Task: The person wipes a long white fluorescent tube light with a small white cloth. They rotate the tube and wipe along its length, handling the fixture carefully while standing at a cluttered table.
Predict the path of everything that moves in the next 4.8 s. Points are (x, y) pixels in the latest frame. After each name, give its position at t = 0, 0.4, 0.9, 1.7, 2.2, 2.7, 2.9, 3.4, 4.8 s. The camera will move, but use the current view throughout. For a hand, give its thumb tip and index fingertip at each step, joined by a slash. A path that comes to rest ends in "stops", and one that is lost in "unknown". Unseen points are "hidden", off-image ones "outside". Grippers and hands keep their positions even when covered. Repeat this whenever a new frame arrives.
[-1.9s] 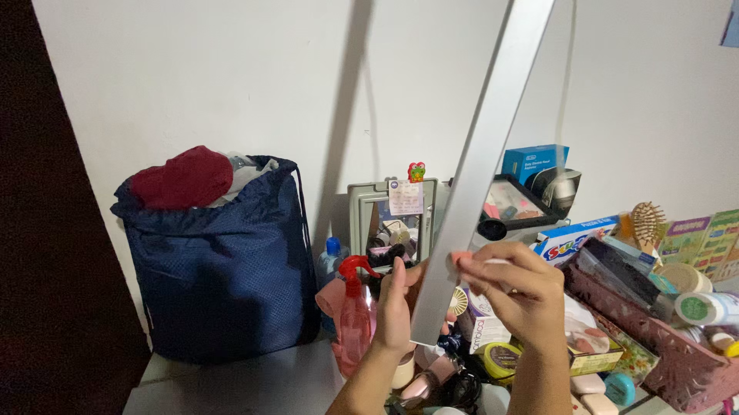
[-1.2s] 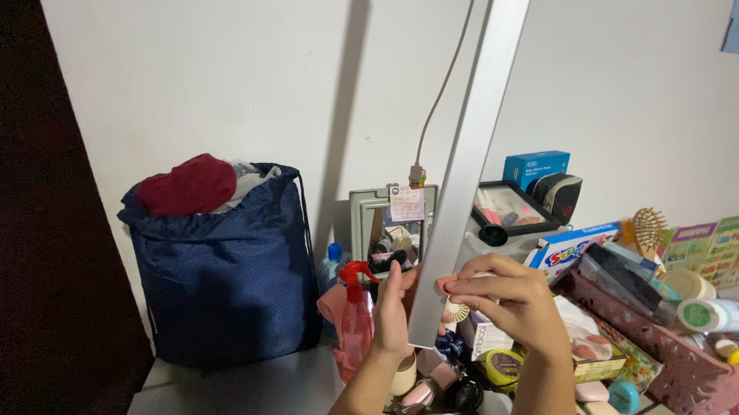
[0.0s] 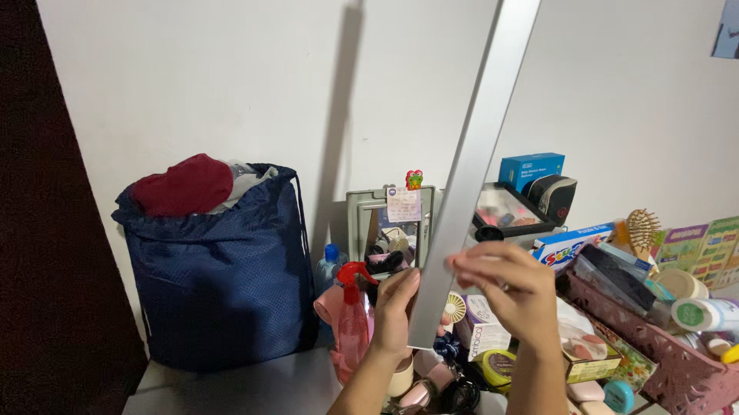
long white tube light with cord: (473, 161) (466, 169) (438, 168) (442, 177) (457, 186) (444, 179) (443, 178) (442, 169) (452, 181)
clear plastic packet with pink contents: (585, 346) (585, 346) (585, 346) (585, 346) (585, 346) (564, 330) (521, 297) (484, 307) (484, 307)
left hand: (413, 273)/(436, 279) (410, 269)/(435, 275) (396, 263)/(420, 270) (399, 264)/(426, 270) (410, 269)/(440, 277) (404, 267)/(434, 268) (403, 265)/(432, 268) (399, 264)/(429, 267) (410, 267)/(438, 268)
right hand: (468, 272)/(460, 259) (463, 262)/(459, 250) (445, 256)/(443, 242) (495, 244)/(490, 234) (543, 315)/(538, 296) (566, 308)/(565, 303) (520, 277)/(532, 280) (503, 291)/(500, 280) (465, 237)/(477, 199)

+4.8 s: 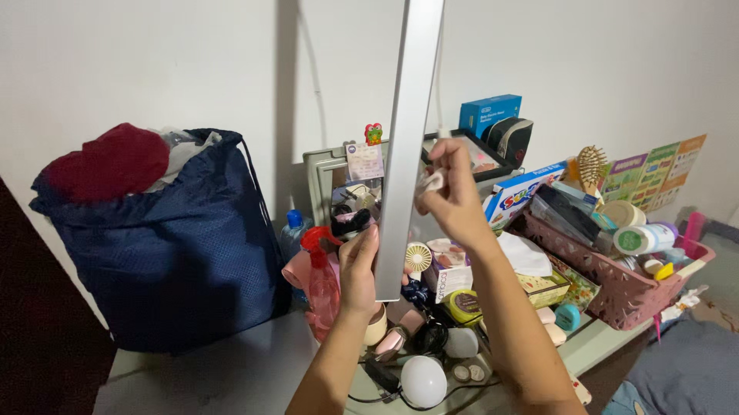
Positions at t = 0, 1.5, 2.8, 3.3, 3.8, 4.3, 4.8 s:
long white tube light with cord: (406, 136) (401, 128) (408, 121) (405, 122) (397, 123) (350, 123) (373, 120)
small white cloth: (431, 182) (442, 195) (395, 212) (378, 246) (376, 214) (352, 260) (360, 232)
left hand: (370, 229)/(398, 227) (363, 225)/(394, 234) (367, 227)/(391, 234) (349, 226)/(387, 224) (340, 236)/(382, 227) (312, 232)/(358, 214) (321, 236)/(353, 225)
right hand: (423, 194)/(432, 154) (427, 196)/(449, 187) (417, 227)/(404, 203) (399, 258)/(378, 236) (390, 229)/(377, 207) (373, 274)/(345, 254) (378, 252)/(358, 225)

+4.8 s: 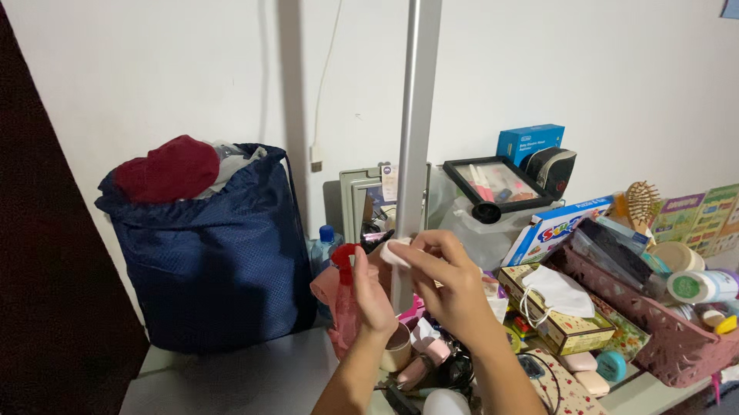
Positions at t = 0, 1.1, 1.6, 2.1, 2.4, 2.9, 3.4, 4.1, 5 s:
long white tube light with cord: (415, 143) (424, 138) (435, 138) (440, 139) (429, 136) (431, 139) (429, 139) (434, 139) (427, 136)
small white cloth: (396, 252) (398, 288) (412, 244) (412, 252) (400, 288) (411, 243) (402, 267) (416, 233) (400, 260)
left hand: (354, 253)/(386, 245) (366, 254)/(405, 240) (372, 258)/(400, 254) (372, 256)/(403, 248) (367, 254)/(407, 239) (370, 260)/(405, 249) (368, 256)/(401, 239) (378, 258)/(416, 244) (368, 258)/(401, 239)
right hand: (413, 275)/(394, 245) (419, 302)/(394, 282) (430, 267)/(413, 236) (426, 271)/(411, 243) (418, 310)/(395, 284) (426, 266)/(412, 238) (418, 286)/(400, 260) (423, 249)/(419, 225) (414, 275)/(401, 254)

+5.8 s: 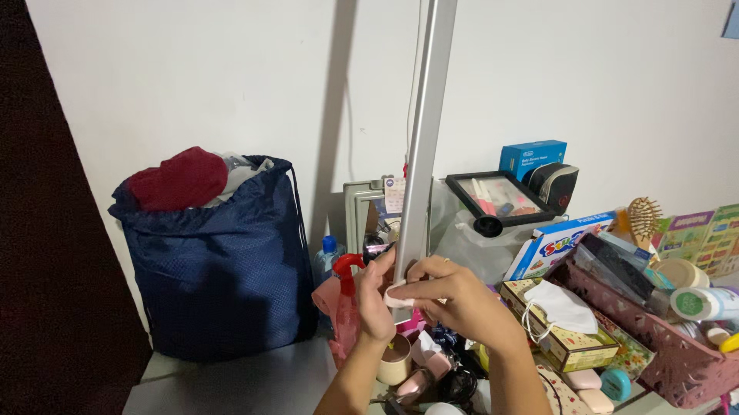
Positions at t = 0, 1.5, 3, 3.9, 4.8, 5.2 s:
long white tube light with cord: (424, 150) (422, 149) (445, 153) (478, 156) (469, 162) (461, 157)
small white cloth: (398, 296) (412, 281) (438, 241) (450, 247) (462, 218) (448, 237)
left hand: (369, 264)/(403, 242) (390, 262)/(407, 247) (399, 262)/(419, 277) (412, 266)/(430, 263) (416, 264)/(446, 249) (394, 264)/(441, 270)
right hand: (415, 308)/(393, 290) (426, 286)/(409, 272) (449, 255)/(440, 233) (466, 261)/(452, 239) (461, 233)/(461, 209) (441, 258)/(435, 237)

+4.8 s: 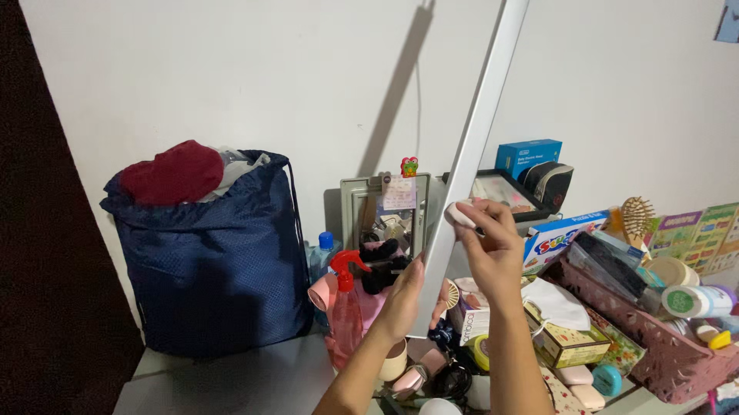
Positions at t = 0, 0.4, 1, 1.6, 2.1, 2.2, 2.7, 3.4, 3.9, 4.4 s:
long white tube light with cord: (469, 159) (461, 154) (442, 148) (453, 153) (465, 154) (461, 153) (460, 155) (502, 158) (467, 154) (513, 159)
small white cloth: (461, 214) (448, 234) (427, 245) (444, 231) (449, 233) (447, 232) (437, 247) (475, 228) (443, 241) (482, 224)
left hand: (415, 261)/(444, 245) (393, 260)/(439, 266) (386, 257)/(428, 263) (410, 263)/(435, 277) (414, 269)/(434, 239) (414, 272)/(434, 239) (418, 268)/(443, 259) (428, 276)/(454, 254) (411, 266)/(438, 263) (425, 273)/(456, 267)
right hand: (460, 230)/(460, 206) (441, 254)/(435, 233) (425, 262)/(416, 243) (426, 248)/(423, 224) (430, 248)/(433, 224) (429, 248)/(431, 222) (430, 272)/(415, 247) (454, 246)/(450, 221) (432, 266)/(420, 242) (461, 239)/(462, 215)

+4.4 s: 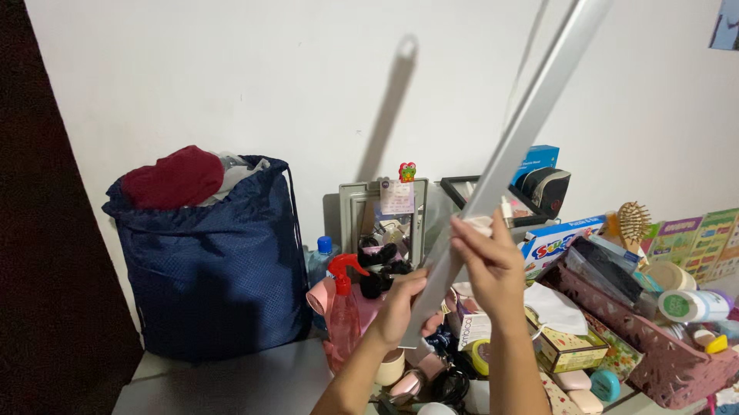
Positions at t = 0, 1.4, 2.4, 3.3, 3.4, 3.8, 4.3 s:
long white tube light with cord: (506, 164) (453, 163) (452, 157) (492, 165) (507, 168) (560, 166) (529, 152)
small white cloth: (476, 227) (430, 245) (422, 251) (469, 224) (487, 224) (519, 231) (477, 247)
left hand: (420, 276)/(451, 271) (399, 270)/(422, 271) (398, 263)/(426, 246) (429, 274)/(450, 269) (432, 278)/(454, 279) (436, 286)/(457, 269) (448, 287)/(449, 258)
right hand: (455, 242)/(456, 219) (421, 268)/(407, 240) (426, 263)/(428, 244) (471, 237)/(483, 220) (489, 235)/(500, 218) (515, 232)/(518, 218) (465, 255)/(465, 236)

